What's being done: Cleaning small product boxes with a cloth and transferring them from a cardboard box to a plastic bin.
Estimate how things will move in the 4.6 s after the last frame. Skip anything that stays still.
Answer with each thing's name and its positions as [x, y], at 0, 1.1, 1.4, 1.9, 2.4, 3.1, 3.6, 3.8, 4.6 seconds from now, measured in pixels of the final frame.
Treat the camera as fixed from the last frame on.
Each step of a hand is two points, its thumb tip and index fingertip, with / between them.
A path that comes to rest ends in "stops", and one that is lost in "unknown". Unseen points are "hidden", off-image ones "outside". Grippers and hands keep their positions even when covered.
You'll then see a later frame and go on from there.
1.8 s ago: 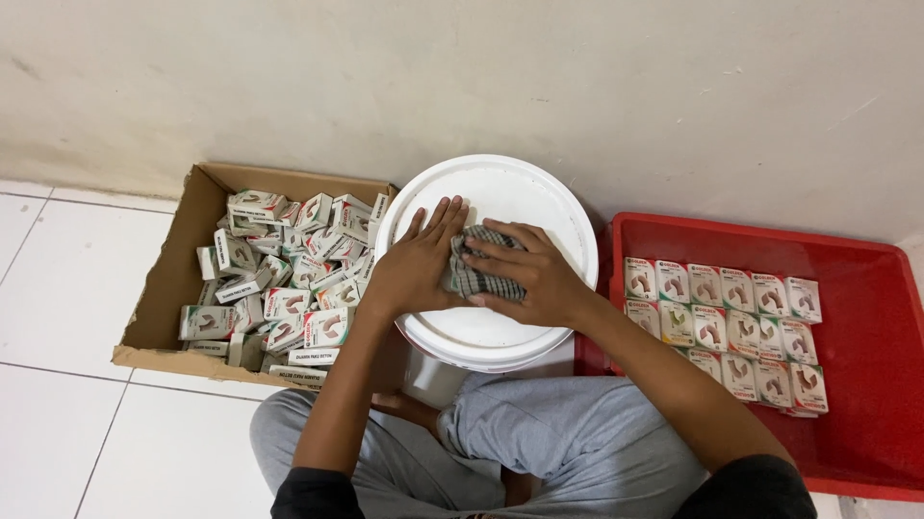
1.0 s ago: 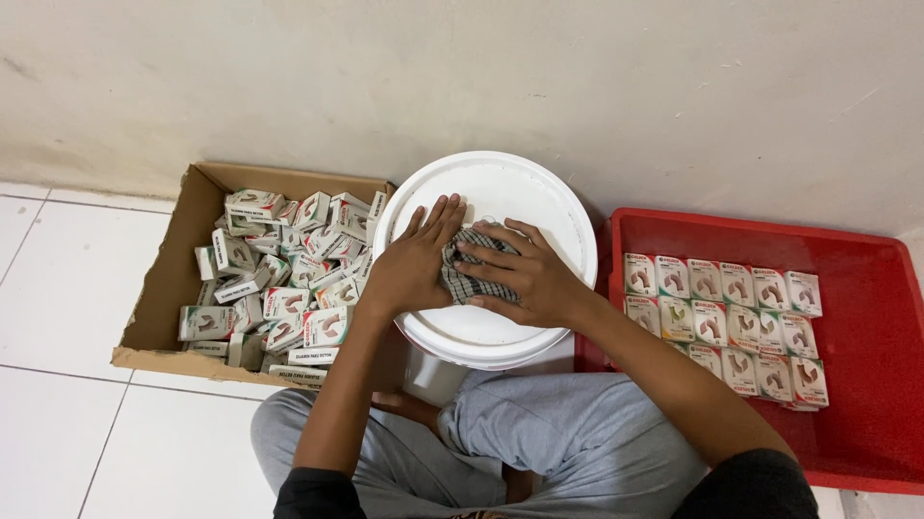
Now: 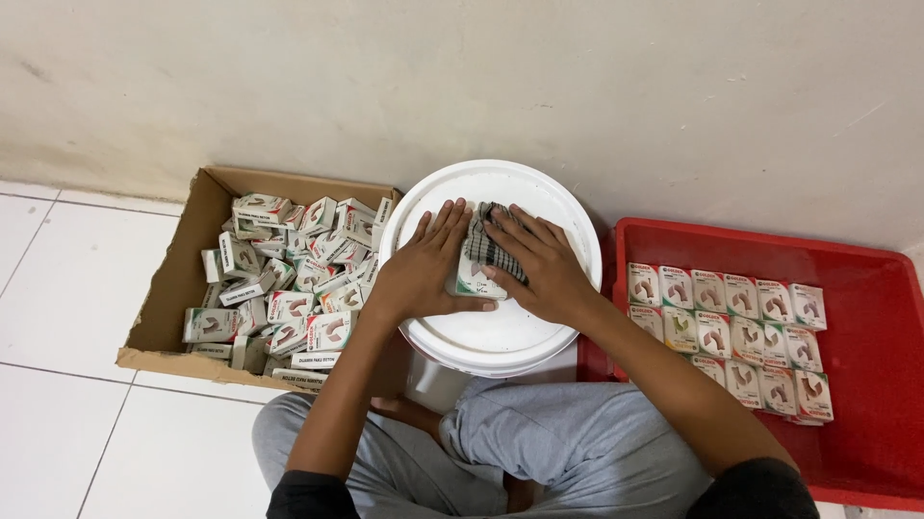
gray checkered cloth: [495, 244] [493, 252] [493, 254] [503, 239] [489, 261] [494, 249] [484, 270] [496, 243] [491, 255]
left hand: [490, 309]/[469, 213] [487, 308]/[469, 212] [483, 310]/[468, 213] [493, 312]/[468, 214] [480, 311]/[470, 214] [485, 309]/[469, 214] [463, 307]/[468, 213] [490, 311]/[467, 216] [487, 315]/[465, 218]
right hand: [487, 269]/[481, 225] [483, 282]/[471, 245] [483, 286]/[471, 250] [492, 265]/[483, 231] [481, 291]/[469, 255] [483, 280]/[472, 243] [478, 301]/[464, 264] [485, 272]/[477, 232] [487, 277]/[470, 251]

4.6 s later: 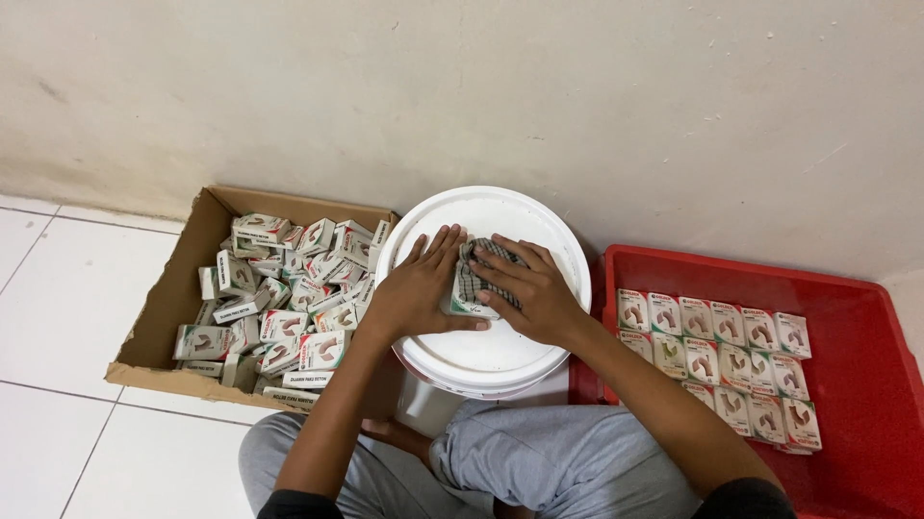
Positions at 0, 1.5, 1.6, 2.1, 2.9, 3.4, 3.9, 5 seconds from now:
gray checkered cloth: [487, 272] [481, 287] [477, 294] [514, 243] [554, 248] stops
small white Golden product box: [471, 294] hidden hidden [476, 289] [469, 298] [470, 289] [478, 289] [795, 336]
left hand: [482, 331]/[462, 237] [473, 329]/[462, 237] [457, 326]/[462, 236] [484, 332]/[464, 241] [478, 337]/[440, 250] [469, 329]/[439, 250] [483, 327]/[441, 249] [772, 368]/[766, 292]
right hand: [482, 293]/[466, 269] [475, 306]/[461, 280] [472, 319]/[456, 294] [510, 255]/[508, 238] [477, 306]/[489, 245] [471, 326]/[498, 253] [478, 329]/[500, 250] [771, 368]/[821, 322]

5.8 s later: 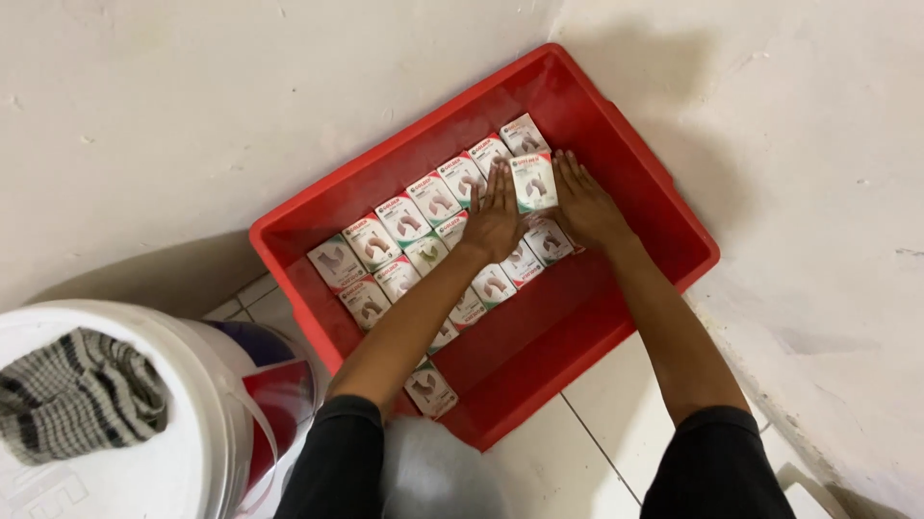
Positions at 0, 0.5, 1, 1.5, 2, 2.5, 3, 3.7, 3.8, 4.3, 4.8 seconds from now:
small white Golden product box: [534, 183] [533, 200] [527, 197] [539, 204] stops
left hand: [532, 219]/[507, 171] [535, 238]/[509, 189] [522, 224]/[511, 180] [514, 258]/[505, 186] [335, 397]/[330, 294] outside outside outside outside outside outside
right hand: [542, 212]/[554, 163] [547, 223]/[550, 179] [542, 217]/[538, 175] [526, 252]/[542, 182] [345, 415]/[340, 293] outside outside outside outside outside outside

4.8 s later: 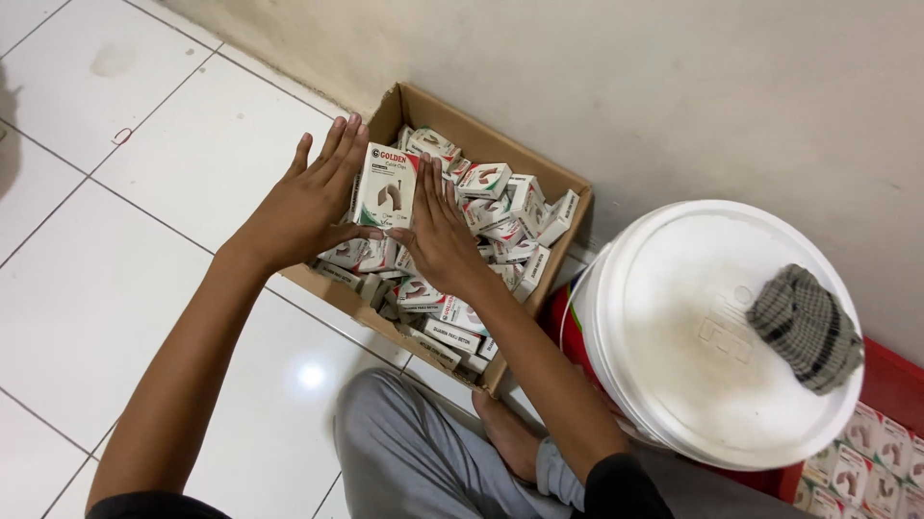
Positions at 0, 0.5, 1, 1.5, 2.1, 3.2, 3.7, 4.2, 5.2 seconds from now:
gray checkered cloth: [806, 327] [806, 327] [806, 327] [792, 304] [753, 355] [773, 355] [778, 368] [791, 349] [816, 339]
small white Golden product box: [388, 187] [632, 271] [720, 345] [740, 339] hidden hidden hidden [713, 344] [731, 348]
left hand: [378, 237]/[367, 130] [602, 333]/[624, 205] [698, 394]/[704, 288] [731, 396]/[746, 282] [703, 378]/[735, 278] [697, 369]/[729, 272] [691, 369]/[726, 271] [711, 377]/[735, 265] [737, 396]/[729, 272]
right hand: [390, 224]/[419, 165] [618, 322]/[675, 255] [764, 412]/[770, 350] [812, 339]/[814, 307] [753, 389]/[754, 349] [757, 385]/[756, 346] [754, 394]/[748, 349] [760, 373]/[756, 331] [774, 352]/[779, 308]

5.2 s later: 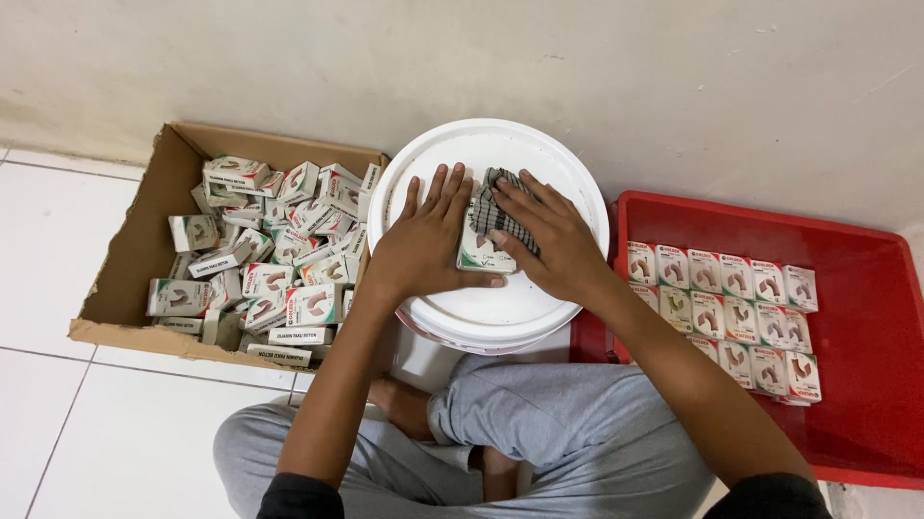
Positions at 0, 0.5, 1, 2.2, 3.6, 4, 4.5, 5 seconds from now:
gray checkered cloth: [502, 211] [510, 212] [537, 195] [566, 199] [566, 199] [566, 199] [566, 199] [550, 193]
small white Golden product box: [484, 247] [486, 242] [485, 235] [481, 243] [483, 256] [488, 269] [482, 251] [475, 258]
left hand: [499, 286]/[467, 182] [497, 284]/[470, 188] [491, 288]/[464, 183] [452, 296]/[469, 181] [447, 251]/[454, 211] [464, 269]/[450, 251] [464, 286]/[451, 216] [469, 307]/[471, 205]
right hand: [497, 236]/[491, 197] [503, 232]/[495, 200] [528, 207]/[534, 172] [495, 294]/[501, 192] [520, 230]/[525, 290] [502, 258]/[517, 282] [482, 285]/[513, 228] [524, 246]/[524, 186]

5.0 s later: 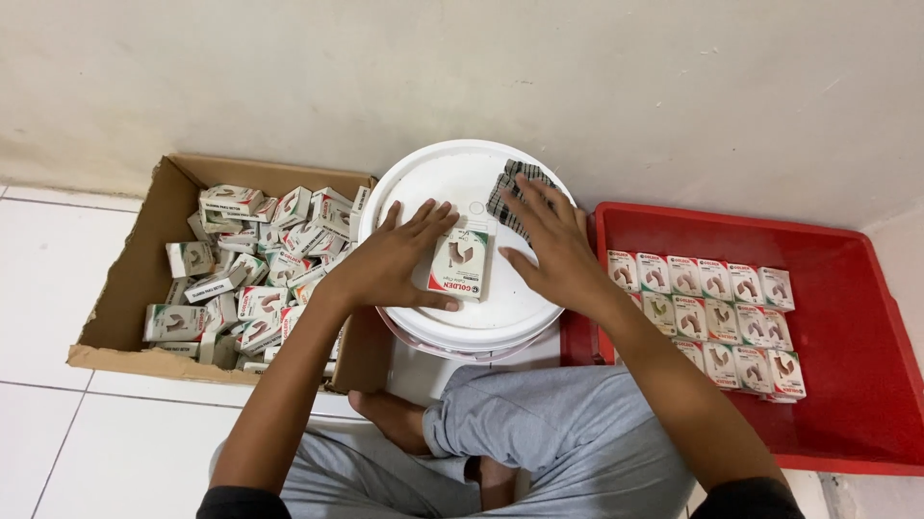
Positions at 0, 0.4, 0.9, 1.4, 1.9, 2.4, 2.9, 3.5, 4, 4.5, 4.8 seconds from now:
gray checkered cloth: [521, 196] [496, 218] [482, 235] [476, 239] [477, 235] [484, 220] [484, 217] [480, 249] [477, 255] [481, 233] [479, 243]
left hand: [454, 310]/[453, 214] [475, 299]/[462, 211] [473, 291]/[456, 202] [470, 288]/[453, 198] [470, 292]/[453, 200] [480, 293]/[455, 199] [479, 297]/[454, 202] [461, 292]/[457, 196] [459, 286]/[455, 192] [477, 292]/[454, 190] [458, 288]/[453, 188]
right hand: [505, 250]/[501, 194] [496, 235]/[483, 208] [470, 267]/[456, 247] [466, 272]/[449, 243] [468, 266]/[453, 236] [476, 249]/[470, 208] [473, 250]/[467, 207] [469, 275]/[455, 244] [465, 295]/[448, 261] [469, 270]/[456, 228] [468, 279]/[452, 238]

